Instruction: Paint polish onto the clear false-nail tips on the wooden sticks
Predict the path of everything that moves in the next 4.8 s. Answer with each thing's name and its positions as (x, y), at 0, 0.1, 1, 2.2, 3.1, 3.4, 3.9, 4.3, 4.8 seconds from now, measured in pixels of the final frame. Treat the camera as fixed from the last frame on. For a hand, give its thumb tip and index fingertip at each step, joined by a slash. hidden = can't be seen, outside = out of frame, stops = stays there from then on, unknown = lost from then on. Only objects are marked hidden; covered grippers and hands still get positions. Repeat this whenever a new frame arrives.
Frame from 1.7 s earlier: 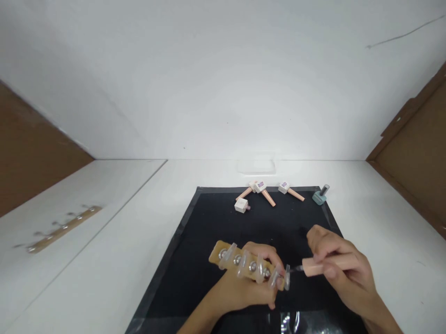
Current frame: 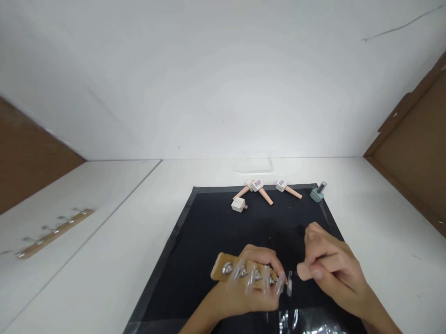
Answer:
wooden stick with clear nail tips: (248, 275) (249, 276) (253, 277) (252, 260) (251, 259) (252, 260) (252, 259) (250, 258) (246, 265)
peach polish brush cap: (307, 270) (304, 284) (300, 286) (310, 265) (316, 268) (312, 270) (314, 272) (315, 272) (321, 265)
left hand: (278, 295)/(282, 289) (277, 293)/(282, 289) (279, 291)/(283, 285) (273, 280)/(268, 273) (270, 282)/(266, 273) (273, 287)/(270, 276) (279, 285)/(273, 278) (282, 287)/(274, 274) (279, 297)/(269, 283)
right hand: (306, 267)/(312, 287) (303, 277)/(311, 293) (300, 282)/(314, 294) (309, 274)/(293, 265) (311, 270)/(300, 266) (302, 272)/(294, 275) (300, 271)/(296, 279) (297, 263)/(301, 279) (308, 261)/(306, 272)

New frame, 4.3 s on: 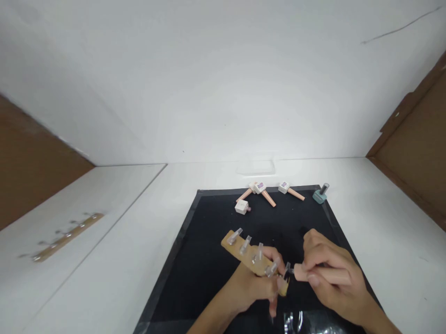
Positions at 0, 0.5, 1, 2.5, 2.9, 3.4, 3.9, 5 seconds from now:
wooden stick with clear nail tips: (256, 261) (251, 269) (251, 272) (259, 280) (261, 284) (263, 287) (262, 290) (257, 281)
peach polish brush cap: (319, 275) (325, 268) (326, 279) (319, 297) (314, 302) (312, 277) (317, 283) (311, 291)
left hand: (288, 289)/(279, 277) (285, 299)/(275, 285) (281, 305)/(274, 291) (290, 329)/(283, 303) (298, 328)/(289, 301) (292, 308)/(293, 300) (291, 306)/(291, 299) (294, 317)/(284, 298)
right hand: (301, 266)/(306, 281) (313, 264)/(310, 275) (320, 284)/(308, 286) (314, 280)/(320, 302) (309, 282)/(321, 309) (302, 262)/(317, 288) (305, 263)/(322, 294) (304, 273)/(315, 299)

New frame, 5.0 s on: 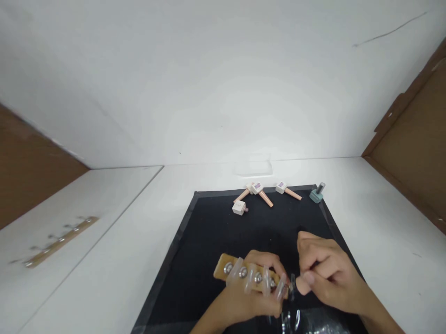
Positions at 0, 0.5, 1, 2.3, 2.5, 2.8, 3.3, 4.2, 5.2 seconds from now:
wooden stick with clear nail tips: (254, 276) (255, 274) (258, 282) (291, 269) (287, 270) stops
plain white square polish bottle: (239, 208) (239, 208) (239, 208) (240, 210) (240, 209) (238, 211) (258, 226) (264, 235) (263, 237)
peach polish brush cap: (305, 283) (309, 216) (308, 223) (318, 246) (310, 243) (321, 239) (302, 226) (288, 232) (283, 235)
left hand: (291, 312)/(280, 294) (296, 290)/(290, 273) (295, 276)/(287, 247) (236, 230)/(244, 220) (234, 226)/(242, 204) (234, 218)/(243, 206) (261, 241)/(262, 224) (269, 253)/(270, 233) (268, 260)/(270, 238)
right hand: (298, 265)/(310, 291) (309, 228)/(295, 221) (297, 261)/(300, 235) (310, 266)/(306, 258) (305, 275)/(304, 264) (328, 257)/(317, 257) (304, 239)/(299, 239) (288, 244)/(286, 244) (283, 249)/(285, 262)

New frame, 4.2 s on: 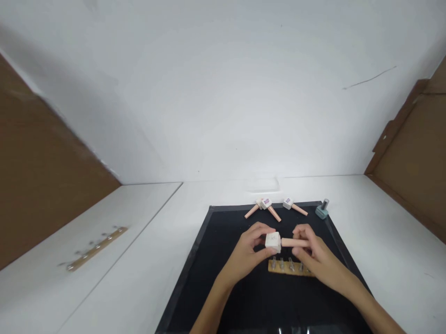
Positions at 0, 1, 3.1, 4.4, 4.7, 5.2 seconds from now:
wooden stick with clear nail tips: (98, 248) (98, 248) (98, 248) (267, 283) (282, 281) (282, 281)
plain white square polish bottle: (273, 242) (273, 245) (244, 232) stops
peach polish brush cap: (295, 243) (290, 246) (261, 227) stops
left hand: (278, 250)/(279, 236) (278, 256)/(279, 239) (176, 257)/(178, 242) (245, 292)/(249, 255) (252, 297)/(264, 251) (251, 201)/(252, 197)
right hand: (293, 244)/(292, 245) (290, 250)/(292, 261) unknown

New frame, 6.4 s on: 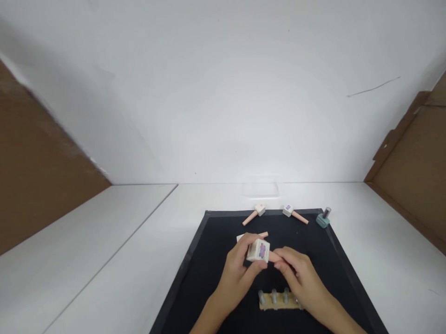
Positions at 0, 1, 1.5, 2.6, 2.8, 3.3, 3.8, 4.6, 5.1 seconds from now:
white polish bottle with purple label: (259, 250) (256, 253) (256, 254) (246, 251) (245, 251) (252, 254) (256, 258) (262, 266) (257, 263)
peach polish brush cap: (276, 258) (279, 257) (284, 259) (293, 259) (293, 260) (297, 257) (300, 256) (290, 267) (297, 263)
left hand: (265, 256)/(264, 242) (267, 250)/(253, 250) (265, 253)/(250, 256) (246, 246)/(247, 250) (245, 243)/(247, 247) (253, 259)/(252, 248) (259, 269)/(253, 258) (270, 274)/(253, 266) (265, 269)/(247, 264)
right hand: (274, 257)/(268, 266) (286, 263)/(277, 266) (282, 263)/(275, 262) (292, 264)/(284, 263) (294, 264)/(285, 267) (295, 263)/(293, 270) (301, 262)/(298, 266) (298, 270)/(287, 289) (300, 267)/(293, 282)

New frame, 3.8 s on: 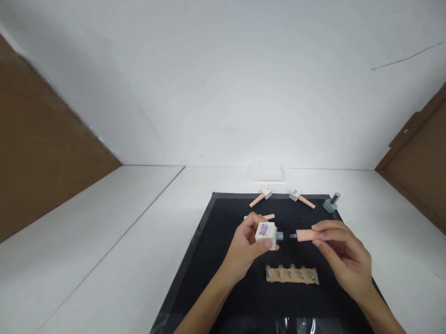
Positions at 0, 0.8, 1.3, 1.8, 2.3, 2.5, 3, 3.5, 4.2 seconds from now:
peach polish brush cap: (311, 235) (300, 243) (306, 240) (300, 244) (305, 242) (301, 245) (310, 240) (306, 242) (304, 243)
left hand: (276, 241)/(266, 233) (287, 247)/(266, 240) (280, 242)/(260, 238) (283, 244)/(265, 239) (278, 243)/(259, 238) (287, 251)/(263, 241) (281, 247)/(262, 236) (284, 254)/(266, 237) (276, 244)/(260, 239)
right hand: (317, 238)/(315, 241) (314, 245)/(305, 262) (316, 243)/(309, 257) (315, 247)/(306, 268) (316, 244)/(308, 258) (311, 247)/(301, 257) (311, 240)/(313, 237) (308, 246)/(314, 243) (321, 246)/(316, 256)

